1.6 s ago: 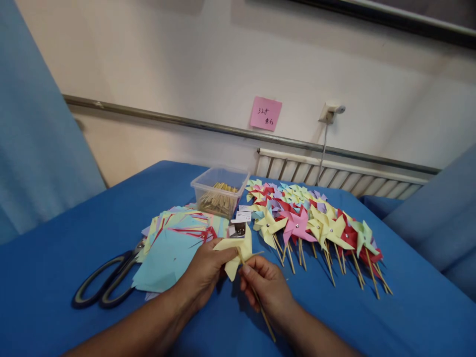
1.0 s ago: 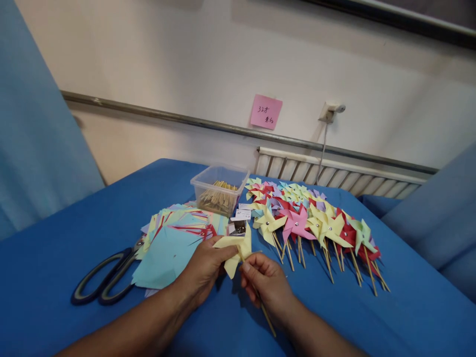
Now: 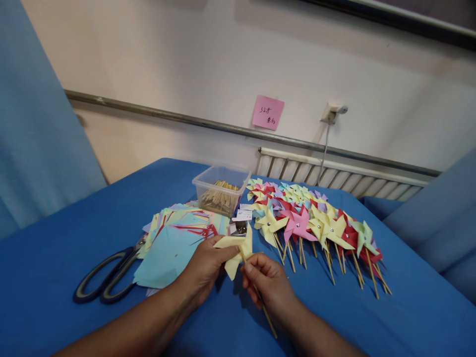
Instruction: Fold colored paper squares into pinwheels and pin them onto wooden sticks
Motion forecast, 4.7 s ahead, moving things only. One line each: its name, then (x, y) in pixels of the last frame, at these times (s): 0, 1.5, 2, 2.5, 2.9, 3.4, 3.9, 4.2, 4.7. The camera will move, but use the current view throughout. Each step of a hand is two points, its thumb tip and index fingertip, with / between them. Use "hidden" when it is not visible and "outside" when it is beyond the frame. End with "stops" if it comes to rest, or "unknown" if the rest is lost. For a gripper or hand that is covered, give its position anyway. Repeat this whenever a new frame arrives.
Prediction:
yellow paper pinwheel on a wooden stick: (239, 247) (247, 246) (252, 237) (253, 237) (253, 238) (246, 244) (246, 231) (236, 222) (237, 222)
left hand: (244, 249)/(244, 246) (242, 243)/(244, 243) (240, 242)/(239, 237) (240, 239)/(241, 235) (251, 252)/(244, 256) (247, 243)/(246, 245) (251, 238)/(242, 246) (243, 228)/(235, 235) (242, 231)/(234, 238)
right hand: (244, 263)/(244, 273) (253, 253)/(252, 272) (258, 250)/(252, 264) (262, 250)/(250, 262) (258, 250)/(248, 262) (250, 255)/(243, 271) (248, 257)/(242, 265) (245, 267)/(243, 262) (241, 263)/(244, 263)

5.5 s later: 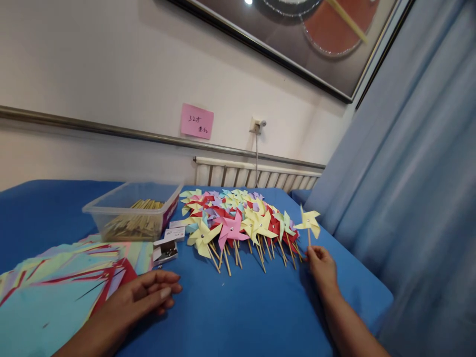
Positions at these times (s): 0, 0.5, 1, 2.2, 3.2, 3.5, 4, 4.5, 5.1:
yellow paper pinwheel on a wooden stick: (309, 224) (297, 232) (296, 231) (296, 237) stops
left hand: (177, 285)/(178, 280) (178, 290)/(179, 286) (183, 293)/(181, 289) (187, 314)/(188, 312) (164, 282)/(170, 284) (158, 284)/(166, 287) (162, 275)/(169, 276) (161, 285)/(167, 287) (163, 293)/(177, 281)
right hand: (307, 246)/(306, 251) (306, 249)/(305, 252) (304, 247)/(303, 246) (241, 292)/(231, 300) (174, 292)/(166, 290) (173, 293)/(164, 291) (178, 290)/(168, 285) (169, 285)/(169, 281) (174, 290)/(168, 278)

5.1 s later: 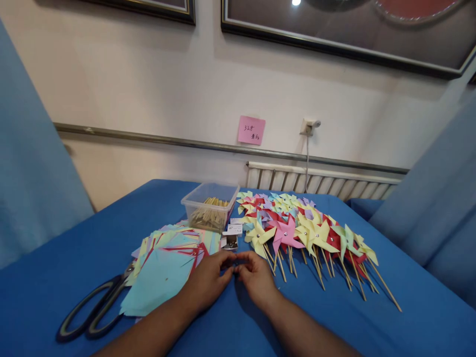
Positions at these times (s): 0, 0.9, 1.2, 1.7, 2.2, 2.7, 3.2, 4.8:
light blue paper square: (161, 278) (168, 287) (169, 286) (170, 285) (171, 285) (172, 304) (170, 302) (177, 270)
left hand: (233, 270)/(242, 263) (176, 267)/(184, 253) (176, 263)/(180, 256) (182, 252)/(176, 260) (188, 250)/(175, 256) (193, 272)/(182, 276) (181, 269)/(178, 277) (176, 249)/(175, 259)
right hand: (238, 270)/(233, 259) (237, 279)/(228, 273) (236, 283)/(225, 278) (236, 284)/(225, 280) stops

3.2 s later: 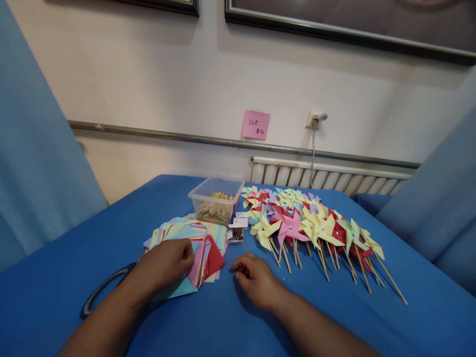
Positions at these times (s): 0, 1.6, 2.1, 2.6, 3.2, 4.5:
light blue paper square: (180, 287) (186, 257) (187, 255) (245, 249) (255, 239) (243, 235)
left hand: (189, 257)/(186, 264) (184, 239)/(183, 248) (179, 235)/(178, 244) (237, 230)/(236, 240) (240, 234)/(252, 235) (237, 233)/(238, 242)
right hand: (240, 275)/(231, 271) (240, 275)/(231, 272) (227, 286)/(215, 256) (277, 235)/(255, 234) (264, 237)/(261, 237) (252, 250)/(255, 241)

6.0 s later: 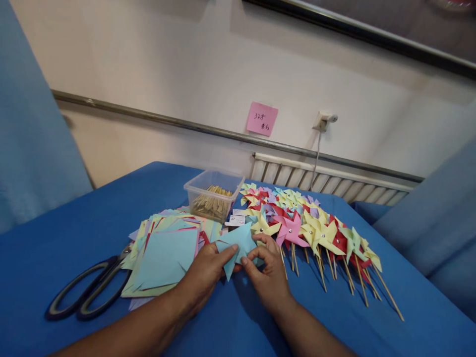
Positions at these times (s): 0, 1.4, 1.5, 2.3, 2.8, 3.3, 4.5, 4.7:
light blue paper square: (239, 245) (240, 246) (241, 247) (251, 251) (249, 252) (245, 255) (237, 246) (238, 247)
left hand: (241, 243)/(242, 256) (243, 248)/(241, 255) (242, 249)/(241, 254) (246, 250)/(252, 249) (249, 257)/(254, 253) (248, 256)/(251, 261) (240, 248)/(242, 253) (242, 251)/(245, 248)
right hand: (244, 258)/(246, 265) (251, 253)/(255, 243) (256, 248)/(258, 236) (253, 248)/(252, 246) (253, 249)/(250, 244) (250, 251)/(247, 247) (243, 260)/(246, 269) (244, 258)/(250, 269)

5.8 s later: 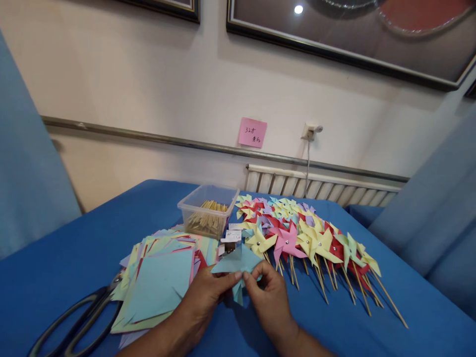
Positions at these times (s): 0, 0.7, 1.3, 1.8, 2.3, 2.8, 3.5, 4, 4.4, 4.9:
light blue paper square: (240, 268) (239, 268) (237, 268) (234, 266) (239, 280) (244, 284) (246, 272) (234, 260) (235, 262) (239, 269)
left hand: (245, 272)/(245, 273) (245, 274)/(244, 276) (241, 273)/(247, 271) (241, 270)/(246, 271) (245, 287)/(250, 275) (245, 290)/(248, 277) (246, 275)/(248, 276) (233, 262)/(236, 258) (233, 264)/(235, 264) (242, 274)/(237, 284)
right hand: (247, 274)/(254, 286) (245, 275)/(252, 286) (244, 274)/(252, 285) (250, 268)/(254, 266) (243, 285)/(243, 268) (241, 282)/(244, 271) (248, 270)/(252, 261) (251, 273)/(258, 258) (239, 298)/(233, 282) (242, 278)/(249, 286)

